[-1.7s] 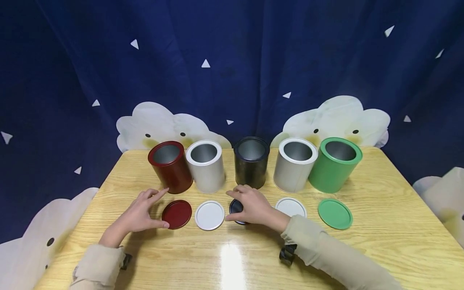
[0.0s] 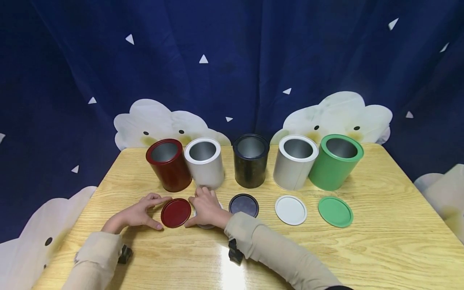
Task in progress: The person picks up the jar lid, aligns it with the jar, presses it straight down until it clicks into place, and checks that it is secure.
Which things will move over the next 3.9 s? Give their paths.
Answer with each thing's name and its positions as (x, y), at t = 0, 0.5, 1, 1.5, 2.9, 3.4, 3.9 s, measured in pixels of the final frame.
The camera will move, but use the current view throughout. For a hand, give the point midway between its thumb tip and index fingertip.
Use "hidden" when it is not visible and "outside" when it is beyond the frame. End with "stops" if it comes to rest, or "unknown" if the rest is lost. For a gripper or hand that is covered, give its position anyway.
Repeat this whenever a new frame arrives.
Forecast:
dark red round lid: (176, 213) (176, 213) (176, 213) (174, 210) (170, 197) (168, 192) (165, 182)
left hand: (169, 212) (170, 213) (171, 212) (169, 211) (163, 198) (161, 194) (157, 184)
right hand: (190, 214) (188, 214) (187, 214) (184, 209) (183, 197) (181, 191) (179, 181)

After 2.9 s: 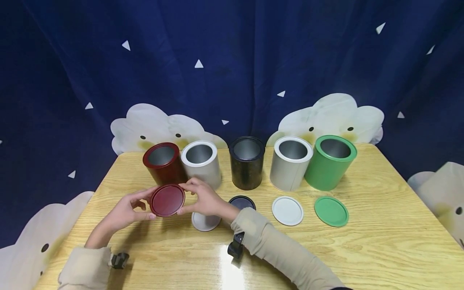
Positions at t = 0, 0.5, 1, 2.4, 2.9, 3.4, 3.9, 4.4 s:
dark red round lid: (167, 200) (166, 194) (162, 184) (157, 158) (156, 153) stops
left hand: (160, 201) (158, 196) (154, 187) (147, 162) (147, 157) (148, 154) stops
right hand: (180, 199) (179, 193) (176, 183) (169, 157) (167, 155) stops

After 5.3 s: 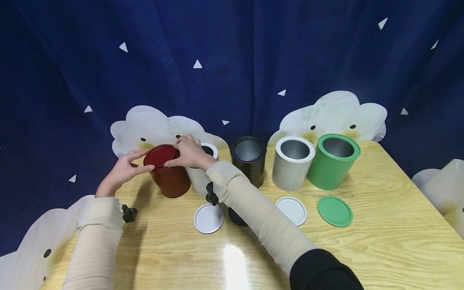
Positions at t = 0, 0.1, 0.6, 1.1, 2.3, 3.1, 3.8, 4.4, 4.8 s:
left hand: (154, 158) (154, 158) (154, 158) (156, 158) (160, 157) (156, 158) (157, 154) (159, 166) (164, 171)
right hand: (171, 155) (172, 156) (171, 155) (173, 155) (172, 155) (173, 156) (182, 153) (190, 159) (196, 166)

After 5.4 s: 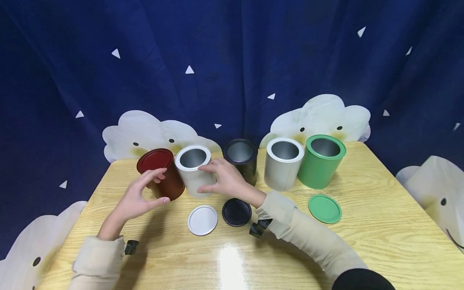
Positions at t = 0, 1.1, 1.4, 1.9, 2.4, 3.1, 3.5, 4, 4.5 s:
left hand: (170, 185) (191, 205) (192, 210) (191, 214) (194, 218) stops
right hand: (201, 180) (212, 200) (212, 207) (213, 214) stops

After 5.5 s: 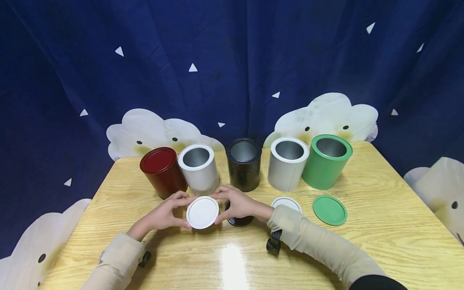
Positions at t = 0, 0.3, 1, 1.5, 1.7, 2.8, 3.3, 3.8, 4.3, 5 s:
white round lid: (202, 213) (202, 211) (201, 207) (199, 203) (199, 202) (195, 188) (193, 179) (192, 169) (192, 162) (192, 155)
left hand: (197, 212) (197, 211) (194, 207) (191, 205) (190, 203) (186, 190) (185, 182) (182, 172) (183, 166) (183, 158)
right hand: (213, 210) (213, 209) (213, 203) (212, 201) (212, 199) (208, 186) (207, 178) (206, 168) (205, 161) (205, 154)

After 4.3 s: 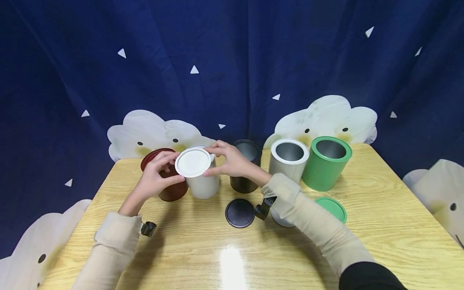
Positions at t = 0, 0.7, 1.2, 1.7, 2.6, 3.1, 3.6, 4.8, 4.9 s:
white round lid: (193, 163) (193, 155) (193, 151) (195, 151) (195, 155) stops
left hand: (184, 166) (184, 158) (185, 154) (186, 154) (190, 159) stops
right hand: (206, 162) (205, 155) (205, 150) (206, 150) (207, 155) stops

